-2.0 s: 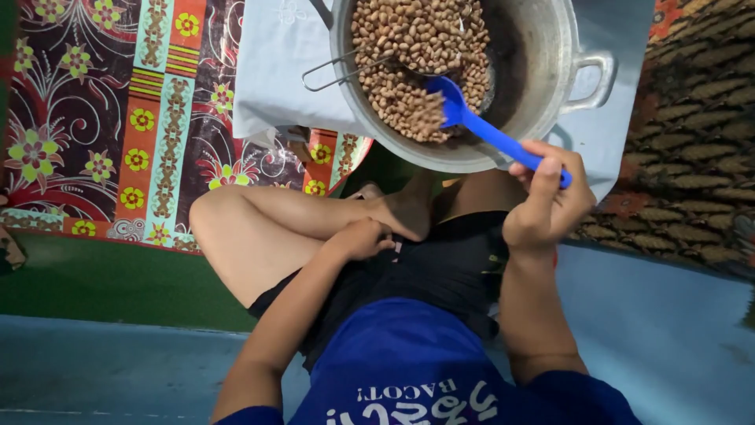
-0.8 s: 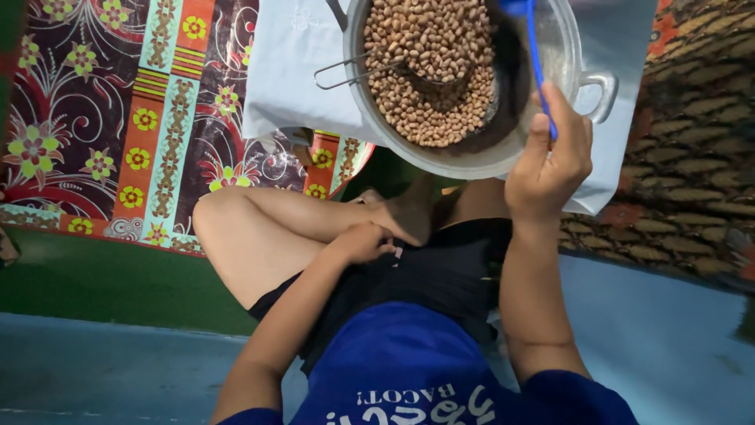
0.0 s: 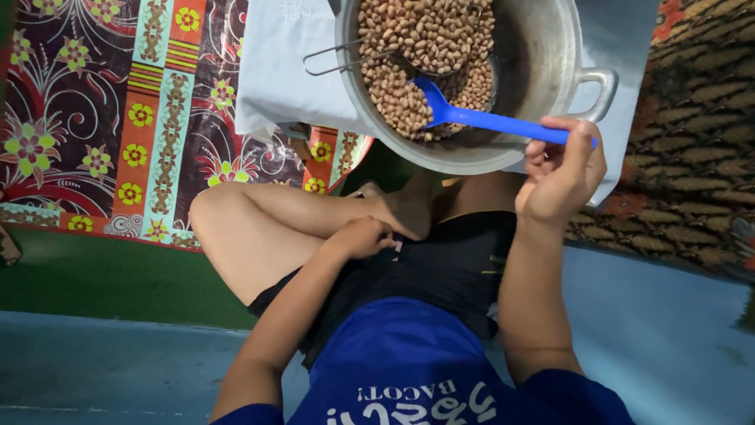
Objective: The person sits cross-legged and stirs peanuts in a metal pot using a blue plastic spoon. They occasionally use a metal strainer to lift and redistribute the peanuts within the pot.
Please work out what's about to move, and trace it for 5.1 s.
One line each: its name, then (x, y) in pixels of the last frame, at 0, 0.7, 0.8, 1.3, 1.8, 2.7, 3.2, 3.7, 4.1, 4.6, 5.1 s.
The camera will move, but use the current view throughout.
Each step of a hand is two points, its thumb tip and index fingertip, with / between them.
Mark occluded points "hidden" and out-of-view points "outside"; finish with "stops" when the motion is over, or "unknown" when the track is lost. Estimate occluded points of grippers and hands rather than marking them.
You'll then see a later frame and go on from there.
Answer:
blue plastic spoon: (486, 122) (530, 35) (529, 25) (516, 52) (488, 132) (542, 37) (507, 81) (469, 131) (492, 105) (567, 44) (495, 113)
right hand: (588, 122)/(550, 120) (555, 108)/(559, 68) (547, 98)/(552, 58) (526, 114)/(526, 88) (570, 145)/(538, 139) (557, 110)/(562, 72) (513, 140)/(511, 118) (550, 150)/(527, 141) (589, 143)/(570, 127) (562, 127)/(579, 90) (502, 170)/(505, 145)

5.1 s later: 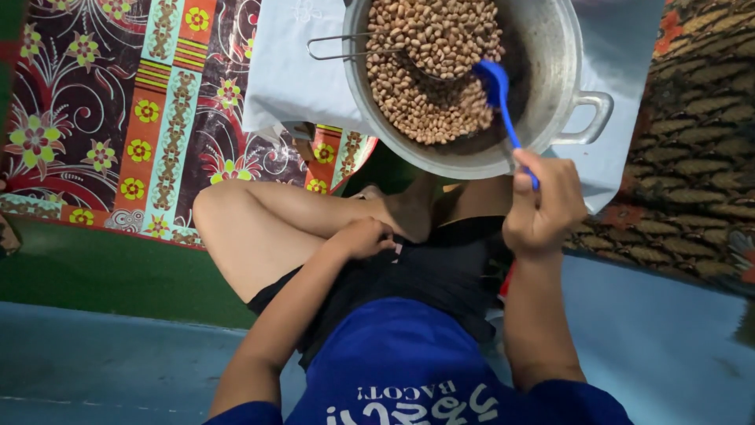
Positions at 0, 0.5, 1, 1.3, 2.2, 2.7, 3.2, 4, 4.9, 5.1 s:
blue plastic spoon: (506, 117) (487, 139) (508, 94) (533, 47) (512, 104) (486, 137) (510, 99) (519, 83) (472, 138) (472, 138)
right hand: (512, 173)/(515, 149) (585, 152)/(557, 144) (608, 150)/(589, 129) (589, 111)/(588, 80) (530, 155)/(528, 140) (575, 157)/(554, 149) (597, 157)/(582, 138) (533, 142)/(533, 123) (545, 162)/(523, 152) (559, 157)/(533, 147)

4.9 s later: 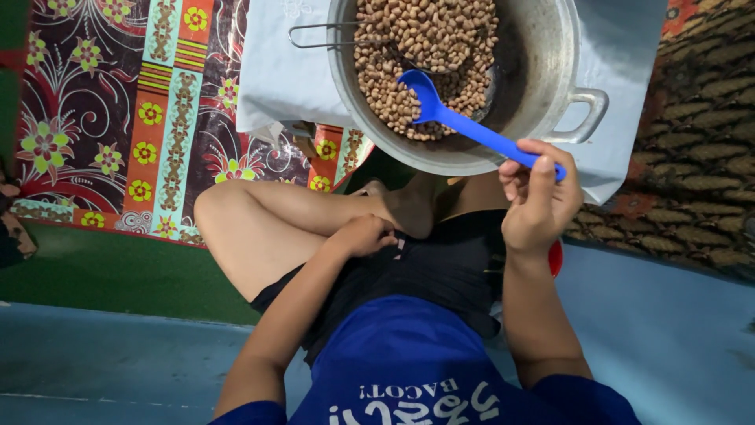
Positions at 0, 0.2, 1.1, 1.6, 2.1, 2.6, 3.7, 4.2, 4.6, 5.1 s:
blue plastic spoon: (474, 130) (474, 129) (580, 54) (533, 78) (486, 124) (477, 108) stops
left hand: (396, 240)/(392, 238) (395, 239)/(391, 237) (396, 239)/(391, 237) (397, 236)/(395, 234) (453, 289)/(423, 285) (522, 346)/(514, 319) (391, 205)/(384, 193) (379, 193)/(377, 186) (377, 199)/(374, 191) (363, 226)/(363, 207)
right hand: (548, 154)/(525, 143) (562, 147)/(535, 137) (578, 139)/(596, 96) (585, 158)/(582, 125) (560, 141)/(549, 127) (540, 138)/(545, 121) unknown

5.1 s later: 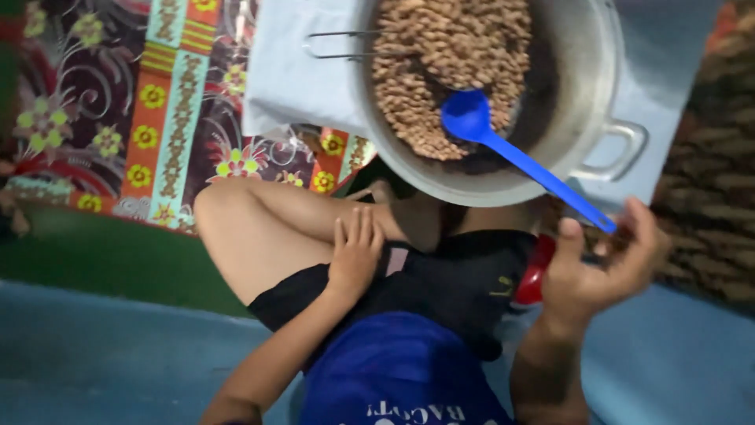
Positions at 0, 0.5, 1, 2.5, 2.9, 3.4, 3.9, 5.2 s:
blue plastic spoon: (521, 161) (550, 155) (572, 99) (620, 61) (605, 67) (568, 101) (542, 150) (588, 59)
left hand: (376, 245)/(378, 225) (408, 252)/(404, 229) (475, 224)/(455, 174) (419, 221)/(398, 186) stops
right hand: (569, 220)/(629, 202) (599, 179)/(588, 164) (565, 150)/(571, 125) (644, 93)/(635, 62) (620, 99)/(616, 64) (569, 148)/(574, 124) (619, 152)/(582, 156) (581, 110)/(582, 73)

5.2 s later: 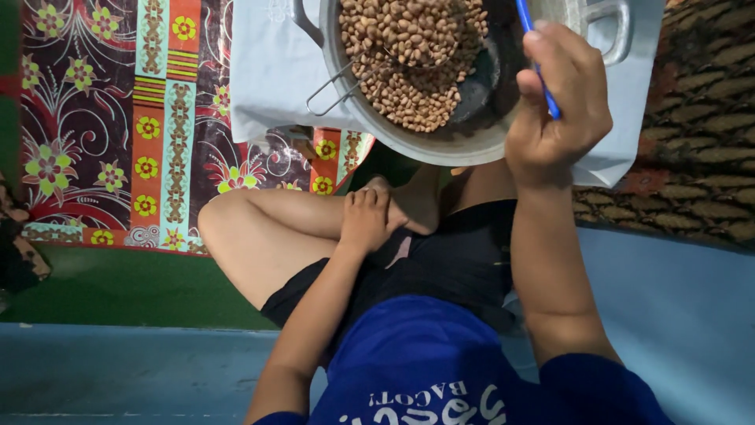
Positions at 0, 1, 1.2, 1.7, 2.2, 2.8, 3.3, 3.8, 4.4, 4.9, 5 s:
blue plastic spoon: (527, 26) (498, 122) (504, 123) (511, 18) outside (540, 31) (486, 48) (487, 134) (536, 100) (545, 96) (528, 108)
left hand: (407, 217)/(383, 188) (406, 221)/(383, 192) (405, 221)/(384, 192) (397, 210)/(382, 181) (383, 233)/(382, 209) (372, 252)/(374, 243) (307, 326)/(298, 286) (330, 328)/(360, 272) (337, 332)/(358, 275) (332, 339)/(358, 280) (333, 340)/(358, 281)
right hand: (531, 79)/(527, 41) (573, 114)/(533, 116) (591, 114)/(556, 115) (537, 86)/(532, 54) (590, 75)/(588, 41) (592, 93)/(579, 61) (500, 101)/(498, 74) (546, 150)/(519, 140) (591, 153)/(574, 130) (549, 160)/(543, 126) (537, 162)/(532, 134)

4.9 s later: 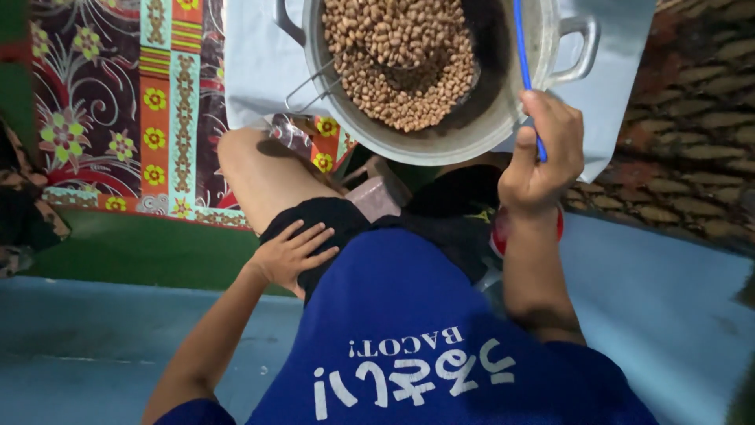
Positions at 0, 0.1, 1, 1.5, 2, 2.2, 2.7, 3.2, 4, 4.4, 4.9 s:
blue plastic spoon: (523, 59) (506, 73) (484, 112) (479, 133) (530, 87) (527, 70) (507, 71) (427, 59) (475, 56) (425, 58) (484, 52)
right hand: (521, 132)/(521, 94) (510, 134)/(510, 103) (497, 167)/(493, 145) (556, 136)/(534, 137) (578, 150)/(569, 126) (547, 125)/(548, 92) (520, 128)/(523, 93) (449, 108)/(442, 81) (490, 98)/(489, 67) (440, 88)/(435, 56) (489, 71)/(485, 31)

